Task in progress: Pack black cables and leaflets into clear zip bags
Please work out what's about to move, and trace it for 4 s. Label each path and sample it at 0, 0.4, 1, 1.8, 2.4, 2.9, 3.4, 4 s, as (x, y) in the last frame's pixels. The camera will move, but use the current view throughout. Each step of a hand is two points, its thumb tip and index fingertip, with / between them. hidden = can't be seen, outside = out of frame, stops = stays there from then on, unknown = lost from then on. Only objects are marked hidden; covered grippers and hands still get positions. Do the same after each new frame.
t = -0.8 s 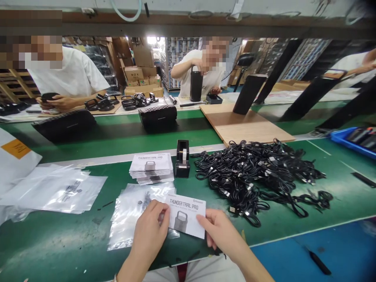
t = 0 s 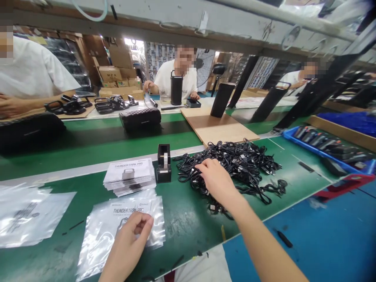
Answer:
white Thunder Trail Pro leaflet: (130, 220) (131, 221) (124, 224) (124, 224) (121, 262) (117, 249) (127, 230) (130, 231)
clear zip bag: (125, 233) (127, 233) (122, 235) (122, 232) (123, 262) (121, 244) (129, 229) (133, 229)
coiled black cable: hidden (186, 166) (161, 218) (138, 225) (121, 278) (126, 248) (133, 225) (134, 230)
left hand: (154, 219)/(153, 227) (154, 219)/(153, 226) (148, 221)/(149, 225) (136, 210)/(138, 212) (120, 240)/(135, 220) (109, 216)/(119, 220) (121, 208)/(125, 202) (129, 207)/(134, 206)
right hand: (203, 173)/(197, 171) (184, 165)/(186, 166) (158, 222)/(153, 220) (137, 213)/(141, 224) outside/(126, 246) (144, 227)/(154, 219) (145, 197)/(146, 200) (164, 183)/(156, 179)

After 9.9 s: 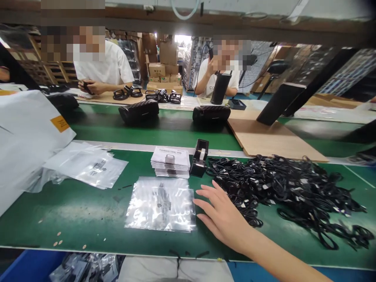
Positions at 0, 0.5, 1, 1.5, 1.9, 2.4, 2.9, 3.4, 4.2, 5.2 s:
white Thunder Trail Pro leaflet: (170, 156) (170, 156) (170, 156) (170, 156) (170, 156) (180, 209) (211, 204) (213, 213) (212, 221) (206, 231)
right hand: (203, 214)/(194, 205) (187, 201)/(184, 199) (206, 172)/(206, 170) (175, 172)/(171, 153) (176, 162)/(175, 159) (197, 210)/(194, 192) (222, 206)/(216, 199) (227, 216)/(220, 207) (222, 227)/(217, 219) (216, 234)/(212, 235)

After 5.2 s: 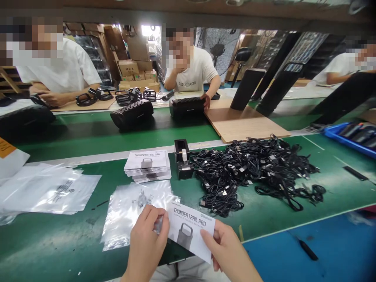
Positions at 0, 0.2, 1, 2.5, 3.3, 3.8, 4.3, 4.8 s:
white Thunder Trail Pro leaflet: (190, 230) (190, 236) (147, 204) (142, 205) (118, 205) (137, 210) (144, 210) (145, 204)
clear zip bag: (140, 214) (141, 214) (146, 210) (134, 216) hidden (114, 226) (132, 219) (139, 209)
coiled black cable: hidden hidden hidden (169, 213) (124, 227) (137, 216) (150, 214) (151, 211)
left hand: (166, 215)/(167, 217) (168, 216)/(168, 218) (167, 213)/(165, 218) (157, 209)/(158, 214) (106, 204)/(125, 176) (133, 193)/(141, 195) (112, 185)/(129, 179) (142, 193)/(143, 193)
right hand: (199, 230)/(197, 232) (196, 233)/(193, 233) (194, 183)/(192, 182) (173, 216)/(169, 211) (112, 223)/(127, 208) (157, 196)/(157, 183) (166, 188)/(153, 196) (186, 159)/(187, 167)

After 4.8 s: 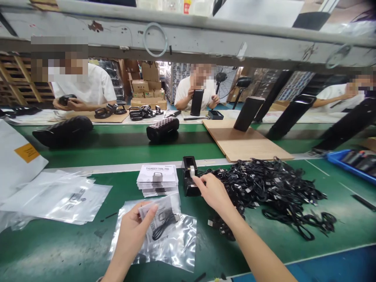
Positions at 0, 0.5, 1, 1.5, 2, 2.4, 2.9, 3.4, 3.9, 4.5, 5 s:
white Thunder Trail Pro leaflet: (159, 218) (158, 218) (154, 224) hidden hidden hidden hidden hidden hidden hidden hidden
coiled black cable: (164, 226) (162, 223) (158, 235) hidden hidden hidden hidden hidden hidden hidden hidden
white Thunder Trail Pro leaflet: (157, 174) (157, 174) (157, 174) (157, 174) (157, 175) (168, 219) (204, 217) (205, 229) (197, 255) (150, 214) (153, 214)
clear zip bag: hidden hidden hidden (147, 236) (147, 236) (147, 236) (150, 228) (152, 229) (151, 231) (151, 228) (154, 227)
left hand: (157, 206)/(156, 206) (155, 203)/(155, 202) (151, 212)/(153, 208) unknown
right hand: (196, 176)/(197, 184) (194, 194)/(195, 201) (152, 217)/(165, 229) (157, 188)/(156, 178) (159, 178)/(159, 179) (184, 219)/(181, 200) (215, 218)/(208, 209) (217, 229)/(211, 219) (206, 254)/(204, 263) (186, 220)/(179, 214) (207, 176)/(206, 176)

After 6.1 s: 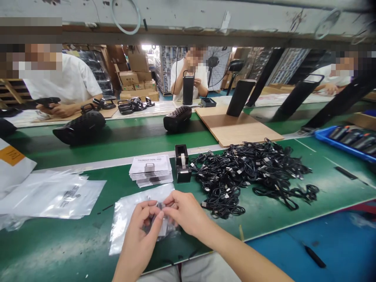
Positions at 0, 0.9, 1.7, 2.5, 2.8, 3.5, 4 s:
white Thunder Trail Pro leaflet: (150, 219) (145, 222) (149, 210) (149, 207) (147, 207) hidden hidden
clear zip bag: (145, 219) (144, 222) (150, 212) (151, 208) (147, 209) hidden hidden
coiled black cable: (164, 211) (152, 235) (152, 218) (156, 214) (151, 217) hidden hidden
white Thunder Trail Pro leaflet: (150, 164) (150, 164) (150, 164) (150, 164) (150, 164) (150, 164) (131, 213)
left hand: (162, 213)/(162, 217) (141, 201)/(146, 204) (144, 193)/(145, 191) (146, 194)/(147, 192) (147, 200)/(147, 207) unknown
right hand: (166, 208)/(162, 206) (152, 206)/(161, 195) (169, 189)/(159, 196) (180, 178)/(182, 184) (155, 199)/(159, 212) (148, 179)/(148, 166) (140, 199)/(137, 200)

